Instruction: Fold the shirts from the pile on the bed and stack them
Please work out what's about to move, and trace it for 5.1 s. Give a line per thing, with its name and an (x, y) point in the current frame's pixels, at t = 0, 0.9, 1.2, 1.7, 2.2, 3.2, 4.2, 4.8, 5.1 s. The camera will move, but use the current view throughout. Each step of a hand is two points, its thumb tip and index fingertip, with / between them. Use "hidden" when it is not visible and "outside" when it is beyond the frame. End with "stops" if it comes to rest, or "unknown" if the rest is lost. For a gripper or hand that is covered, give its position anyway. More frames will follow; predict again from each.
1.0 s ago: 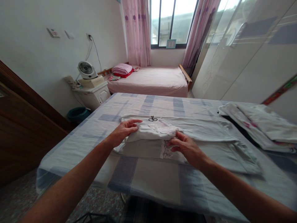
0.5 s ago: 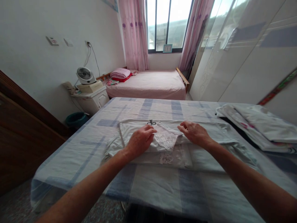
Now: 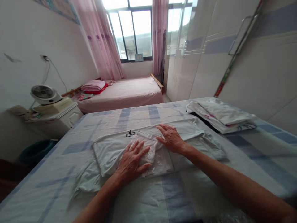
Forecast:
left hand: (150, 165)/(150, 148) (146, 162)/(149, 148) (146, 162)/(149, 148) (146, 163)/(149, 148) (147, 162)/(149, 148) (146, 162)/(149, 148) (146, 163)/(149, 148) (150, 165)/(149, 148) (148, 160)/(146, 143)
right hand: (158, 137)/(158, 128) (207, 136)/(207, 133) (212, 136)/(209, 129) (212, 131)/(210, 134) unknown

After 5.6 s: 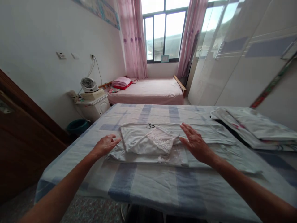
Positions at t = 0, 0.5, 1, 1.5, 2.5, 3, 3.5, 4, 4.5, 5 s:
pale green shirt with black script: (174, 144) (176, 145) (174, 143) (212, 144) (207, 143) (210, 142) (212, 132) (194, 113) (176, 111) (174, 136)
left hand: (120, 138)/(117, 140) (131, 139)/(127, 145) (138, 124)/(135, 126) (229, 118)/(219, 122) (166, 138)/(179, 132) (182, 142)/(189, 139) (183, 124)/(185, 123) (173, 79)/(172, 80) (155, 117)/(163, 116) (148, 150)/(160, 149)
right hand: (180, 138)/(179, 126) (184, 134)/(180, 125) (186, 127)/(178, 125) (232, 128)/(216, 129) (201, 159)/(196, 145) (181, 156)/(187, 135) (223, 128)/(218, 121) (219, 79)/(217, 81) (204, 124)/(197, 121) (207, 154)/(200, 155)

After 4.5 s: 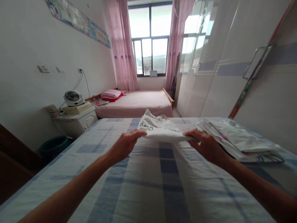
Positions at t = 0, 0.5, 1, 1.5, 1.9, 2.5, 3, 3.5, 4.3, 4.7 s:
pale green shirt with black script: (161, 129) (160, 157) (163, 162) (158, 162) (156, 162) (154, 159) (155, 161) (156, 162) (159, 162) (161, 162)
left hand: (138, 137)/(148, 134) (130, 179)/(146, 176) (156, 165)/(157, 153) (137, 146)/(141, 145) (138, 139)/(141, 137) (145, 133)/(144, 139) (141, 137)/(142, 140) (140, 139)/(141, 136) (153, 145)/(150, 137) (152, 144)/(146, 134)
right hand: (189, 141)/(183, 138) (196, 177)/(189, 177) (165, 145)/(164, 139) (146, 135)/(148, 135) (147, 133)/(148, 136) (146, 132)/(148, 134) (148, 133)/(146, 132) (145, 138)/(142, 132) (152, 134)/(151, 132) (161, 129)/(161, 129)

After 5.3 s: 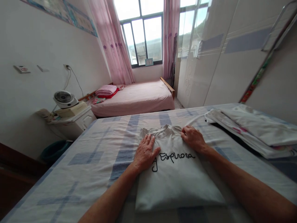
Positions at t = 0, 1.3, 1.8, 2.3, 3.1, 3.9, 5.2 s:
pale green shirt with black script: (172, 166) (172, 166) (171, 166) (170, 164) (167, 160) (183, 140) (239, 126)
right hand: (183, 133)/(183, 135) (184, 126)/(183, 129) (185, 126)/(184, 126) (171, 148)/(170, 135) (211, 199)/(201, 190) (205, 140)/(205, 132) unknown

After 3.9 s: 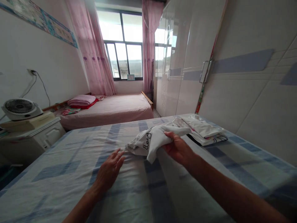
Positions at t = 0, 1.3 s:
pale green shirt with black script: (154, 139) (184, 125)
left hand: (123, 160)/(126, 153) (119, 162)/(117, 154)

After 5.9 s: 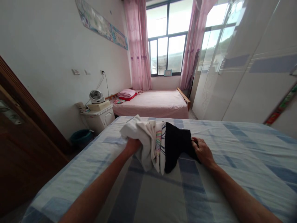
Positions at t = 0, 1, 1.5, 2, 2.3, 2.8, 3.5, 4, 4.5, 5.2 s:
pale green shirt with black script: hidden (104, 119) (100, 122) (87, 133) (95, 104) (107, 147) stops
white shirt with large navy letters: hidden (148, 140) (148, 140) (148, 140) (148, 140) (151, 140) (141, 121) (117, 128) (123, 136) (117, 133)

